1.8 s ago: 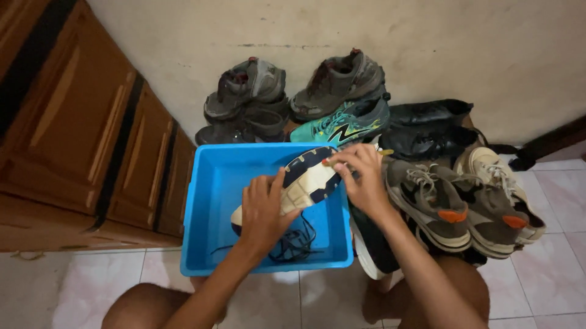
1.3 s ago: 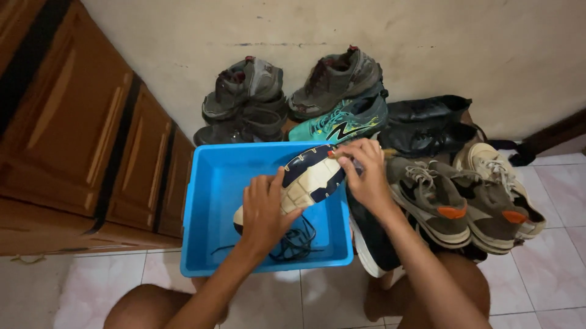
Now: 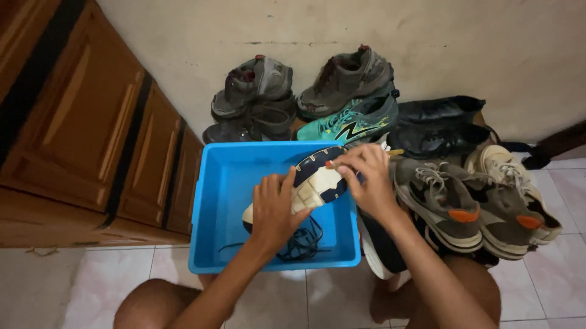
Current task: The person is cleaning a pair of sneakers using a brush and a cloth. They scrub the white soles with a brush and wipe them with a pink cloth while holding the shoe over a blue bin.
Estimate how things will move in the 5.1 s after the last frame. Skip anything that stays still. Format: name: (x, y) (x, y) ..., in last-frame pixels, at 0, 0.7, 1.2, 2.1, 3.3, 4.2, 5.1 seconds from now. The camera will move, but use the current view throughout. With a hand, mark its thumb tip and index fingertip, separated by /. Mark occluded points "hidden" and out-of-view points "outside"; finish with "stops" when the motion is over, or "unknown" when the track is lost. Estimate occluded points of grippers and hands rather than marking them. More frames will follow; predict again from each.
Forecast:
toothbrush with orange head: (358, 160) (365, 152) (361, 158) (363, 156) (346, 164) (349, 167) (345, 178)
left hand: (310, 208)/(294, 168) (312, 205)/(297, 167) (312, 207)/(296, 168) (309, 206)/(292, 167) (309, 205)/(289, 165) (309, 200)/(282, 163) (305, 198)/(278, 164)
right hand: (337, 166)/(333, 165) (350, 157)/(345, 154) (342, 164)/(337, 163) (345, 160)/(341, 158) (330, 173)/(324, 173) (328, 178)/(325, 174) (318, 191)/(316, 192)

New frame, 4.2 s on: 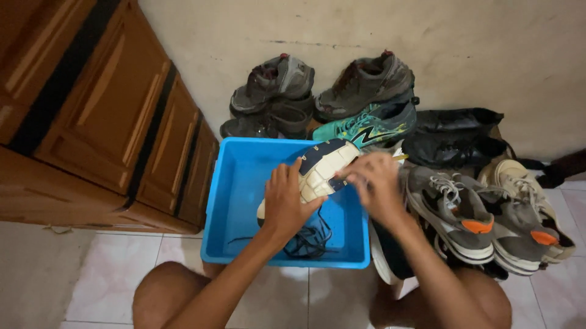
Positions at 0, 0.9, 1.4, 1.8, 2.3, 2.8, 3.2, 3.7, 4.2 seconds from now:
toothbrush with orange head: (366, 168) (362, 179) (372, 170) (377, 168) (383, 160) (385, 155) (382, 159) (373, 166) (366, 170)
right hand: (345, 177)/(342, 174) (334, 189)/(332, 190) (350, 177)/(345, 177) (357, 171)/(351, 169) (371, 163)/(367, 161) (374, 157)/(371, 153) (367, 161)/(363, 159) (350, 173)/(346, 171) (343, 179)/(339, 176)

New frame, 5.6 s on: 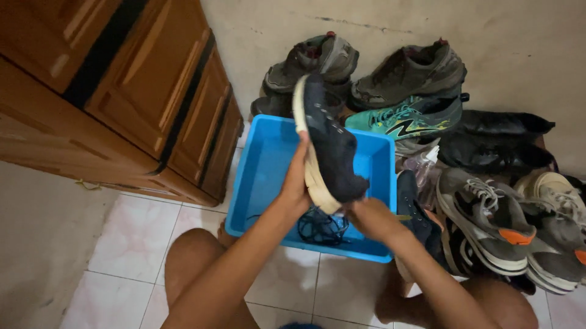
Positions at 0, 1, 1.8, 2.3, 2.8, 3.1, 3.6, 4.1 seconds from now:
navy sneaker with white sole: (327, 146) (302, 137) (304, 138) (305, 138) (302, 138) (301, 136) (297, 137) (297, 139)
toothbrush with orange head: (374, 216) (381, 182) (386, 177) (388, 178) (386, 178) (381, 183) stops
left hand: (301, 129)/(320, 135) (296, 142)/(290, 136) (295, 137)/(293, 134) (289, 137)/(296, 133) (291, 140)/(289, 136) (298, 142)/(289, 138) (293, 145)/(284, 140) (284, 134)/(281, 140)
right hand: (349, 216)/(343, 212) (359, 188)/(353, 185) (364, 182)/(359, 178) (365, 182)/(359, 179) (363, 184)/(357, 181) (356, 189)/(351, 185) (356, 185)/(351, 182) (358, 184)/(353, 180)

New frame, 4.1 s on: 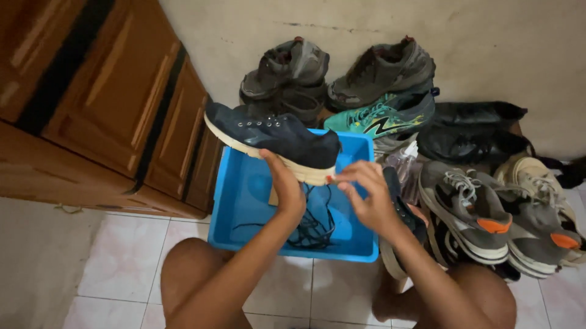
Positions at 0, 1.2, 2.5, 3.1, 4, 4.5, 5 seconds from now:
navy sneaker with white sole: (276, 142) (325, 142) (323, 155) (327, 155) (326, 154) (337, 153) (355, 157)
toothbrush with orange head: (354, 175) (370, 222) (361, 190) (361, 190) (361, 190) hidden hidden
navy sneaker with white sole: (405, 218) (405, 218) (405, 218) (404, 221) (412, 248) stops
pink cloth: (418, 215) (418, 215) hidden (415, 202) (433, 196) (458, 185) (394, 151)
yellow sponge: hidden hidden (427, 239) (435, 231) (452, 216) (483, 197) (441, 196)
left hand: (261, 137)/(261, 143) (328, 169)/(289, 141) (324, 161)/(303, 158) (327, 163)/(305, 159) (329, 163)/(305, 156) (350, 171)/(322, 155) (359, 193)/(330, 152)
right hand: (338, 182)/(333, 178) (349, 229)/(348, 223) (421, 212)/(419, 204) (422, 231)/(415, 206) (466, 196)/(470, 195) (526, 169)/(514, 177) (382, 160)/(395, 137)

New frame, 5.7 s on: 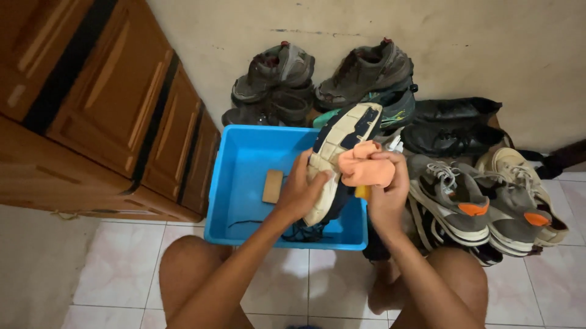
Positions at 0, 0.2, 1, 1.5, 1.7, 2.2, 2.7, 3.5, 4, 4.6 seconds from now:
navy sneaker with white sole: (337, 157) (330, 154) (327, 153) (325, 154) (330, 158) (346, 170) (351, 172) (340, 161) (347, 159) (338, 153)
pink cloth: (365, 166) (371, 166) (375, 154) (356, 158) (363, 154) (325, 158) (348, 157) (390, 156) (384, 163) (347, 166)
yellow sponge: (362, 191) (375, 191) (384, 168) (444, 152) (486, 132) (457, 161) stops
left hand: (332, 172)/(313, 149) (320, 164)/(311, 155) (297, 169)/(318, 168) (300, 175)/(315, 163) (309, 177)/(323, 167) (330, 185)/(341, 167) (333, 185)/(341, 167) (344, 179)/(324, 166) (345, 186)/(321, 161) (339, 180)/(316, 157)
right hand: (373, 167)/(375, 158) (382, 157)/(380, 164) (390, 145)/(379, 139) (452, 138)/(448, 129) (514, 129)/(530, 136) (368, 176)/(366, 155) (368, 162)/(357, 163) (397, 145)/(397, 128) (391, 149)/(394, 121) (357, 179)/(339, 161)

